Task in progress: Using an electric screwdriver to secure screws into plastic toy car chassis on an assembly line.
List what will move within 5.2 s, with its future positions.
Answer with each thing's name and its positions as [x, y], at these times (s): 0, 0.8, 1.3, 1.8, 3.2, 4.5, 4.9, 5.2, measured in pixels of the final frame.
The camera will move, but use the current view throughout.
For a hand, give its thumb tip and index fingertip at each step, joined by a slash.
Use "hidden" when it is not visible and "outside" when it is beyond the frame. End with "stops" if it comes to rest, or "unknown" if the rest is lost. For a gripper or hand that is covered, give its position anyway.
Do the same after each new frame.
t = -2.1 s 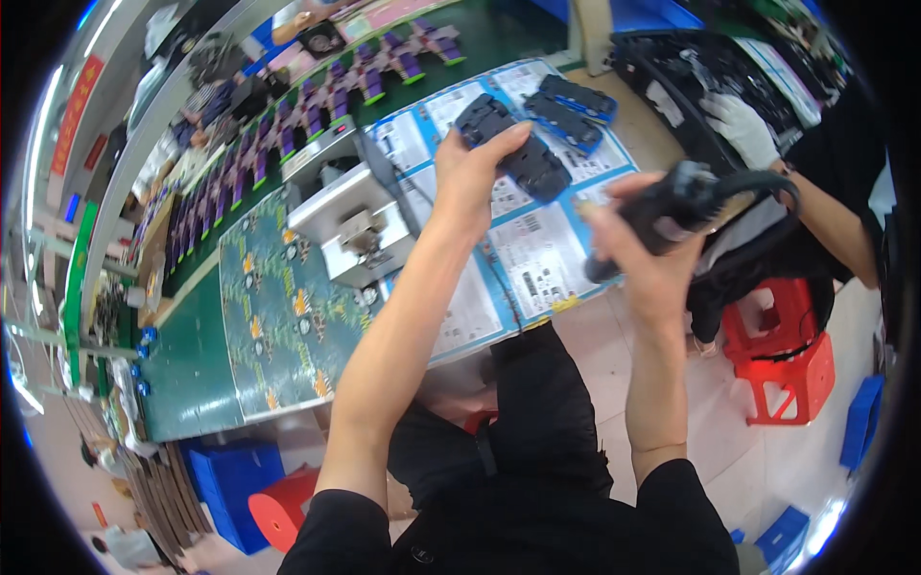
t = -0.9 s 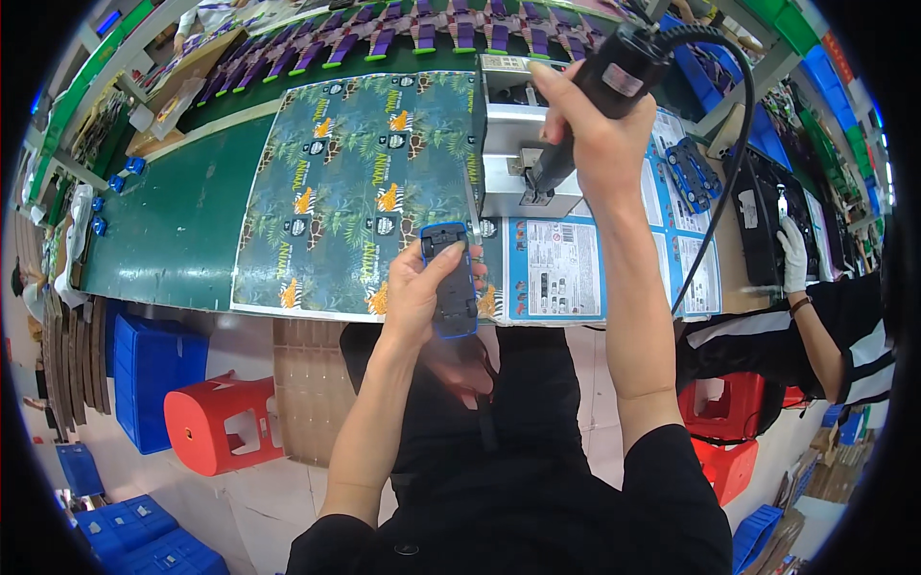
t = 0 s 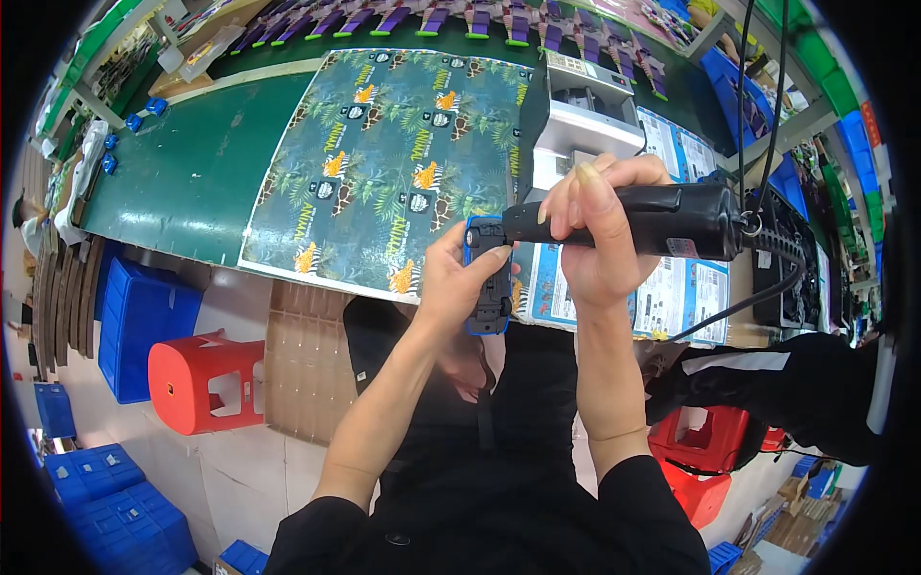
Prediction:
black electric screwdriver: [630, 220] [654, 232] [681, 155] [724, 184] [602, 292] [682, 280] [677, 275] [688, 280]
blue toy car with black chassis: [488, 275] [532, 305] [619, 276] [575, 301] [460, 276] [274, 285] [104, 153] [104, 153]
left hand: [508, 251]/[506, 235] [508, 252]/[504, 234] [480, 243]/[463, 200] [493, 246]/[481, 211] [495, 241]/[487, 214] [412, 260]/[415, 187] [243, 219]/[205, 198] [467, 219]/[471, 187]
right hand: [593, 177]/[602, 180] [617, 200]/[626, 200] [631, 117]/[646, 131] [693, 135]/[691, 141] [533, 317]/[560, 289] [662, 256]/[670, 260] [650, 251]/[661, 256] [644, 265]/[668, 261]

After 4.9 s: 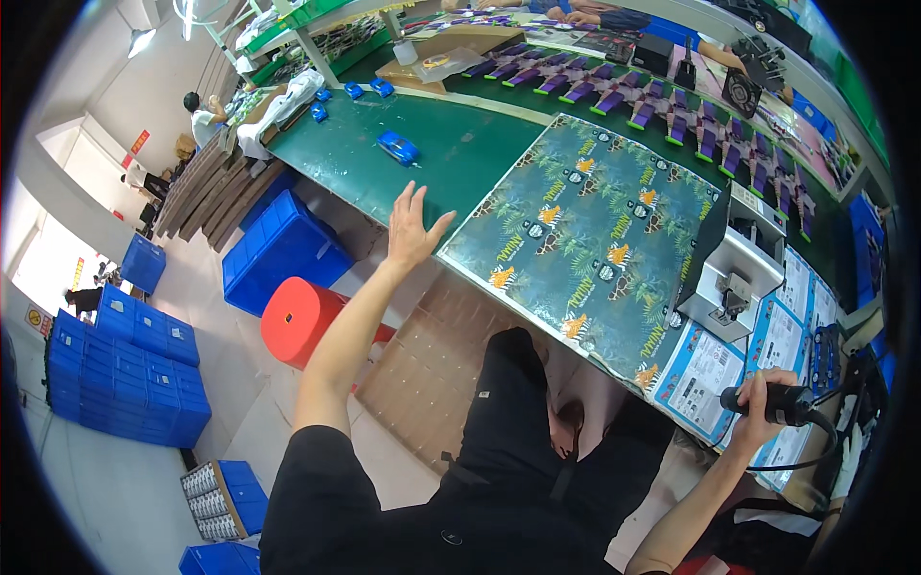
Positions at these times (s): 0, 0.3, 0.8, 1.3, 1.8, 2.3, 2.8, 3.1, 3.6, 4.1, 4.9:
black electric screwdriver: [770, 402] [777, 411] [765, 411] [776, 407] [800, 401] [803, 292] [786, 358] [767, 347] [750, 347] [827, 339] [773, 362]
blue toy car with black chassis: [820, 362] [818, 366] [815, 370] [828, 317] [634, 321] [650, 347] [650, 349] [651, 352] [651, 357] [637, 310] [647, 314]
left hand: [454, 221]/[427, 187] [642, 302]/[655, 277] [817, 357]/[804, 325] [832, 298]/[825, 282] [628, 270]/[638, 292] [665, 318]/[665, 328] [668, 323]/[668, 323] [670, 328]/[671, 328] [673, 338]/[673, 335] [634, 281]/[640, 281] [657, 318]/[650, 283]
right hand: [759, 376]/[765, 383] [750, 387]/[768, 390] [752, 393]/[765, 394] [751, 392]/[768, 393] [793, 372]/[797, 380] [773, 252]/[783, 269] [790, 330]/[793, 328] [754, 311]/[758, 313] [716, 313]/[734, 323] [827, 306]/[833, 308] [769, 337]/[766, 342]

